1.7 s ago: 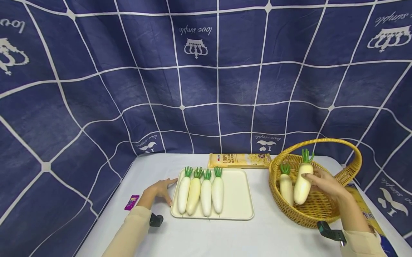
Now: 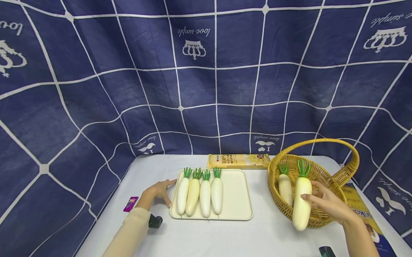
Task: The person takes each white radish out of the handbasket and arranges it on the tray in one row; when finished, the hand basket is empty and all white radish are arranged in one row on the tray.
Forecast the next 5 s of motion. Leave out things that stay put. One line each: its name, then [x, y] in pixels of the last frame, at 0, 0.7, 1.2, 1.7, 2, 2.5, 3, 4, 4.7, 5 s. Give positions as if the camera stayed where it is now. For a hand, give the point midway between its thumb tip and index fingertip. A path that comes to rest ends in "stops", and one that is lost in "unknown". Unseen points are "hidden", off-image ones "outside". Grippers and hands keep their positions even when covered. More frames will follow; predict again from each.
white radish with green top: [303, 203] [296, 210] [286, 209] [271, 206] [261, 202] [247, 195] [236, 190] [228, 194] stops
right hand: [306, 191] [300, 196] [289, 196] [272, 193] [263, 189] [248, 183] [236, 180] [226, 188] stops

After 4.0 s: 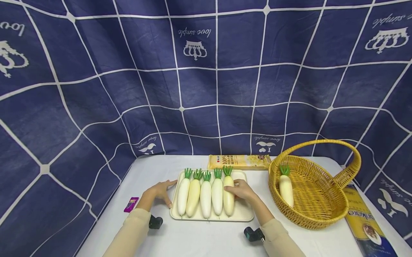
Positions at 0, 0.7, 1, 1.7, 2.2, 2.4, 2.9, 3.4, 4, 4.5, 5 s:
right hand: [226, 189] [225, 192] [225, 192] [231, 189] [239, 187] [243, 185] [265, 179] [282, 187] [291, 178] [294, 179] [289, 189]

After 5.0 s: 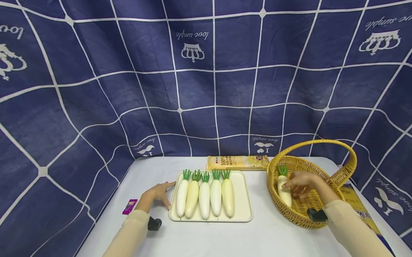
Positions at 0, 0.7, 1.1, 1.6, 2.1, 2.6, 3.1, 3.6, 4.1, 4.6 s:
white radish with green top: [285, 191] [285, 192] [284, 192] [284, 192] [284, 192] [285, 192] [286, 191] [289, 183] [292, 179] [301, 186]
right hand: [287, 189] [284, 190] [283, 191] [283, 190] [283, 190] [283, 191] [284, 189] [286, 179] [291, 174] [301, 179]

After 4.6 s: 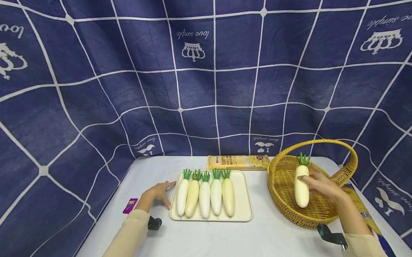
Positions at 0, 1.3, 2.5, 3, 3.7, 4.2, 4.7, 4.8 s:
white radish with green top: [302, 186] [308, 211] [268, 205] [249, 194] [240, 191] [240, 195] stops
right hand: [302, 179] [310, 199] [266, 193] [248, 185] [239, 186] [238, 190] stops

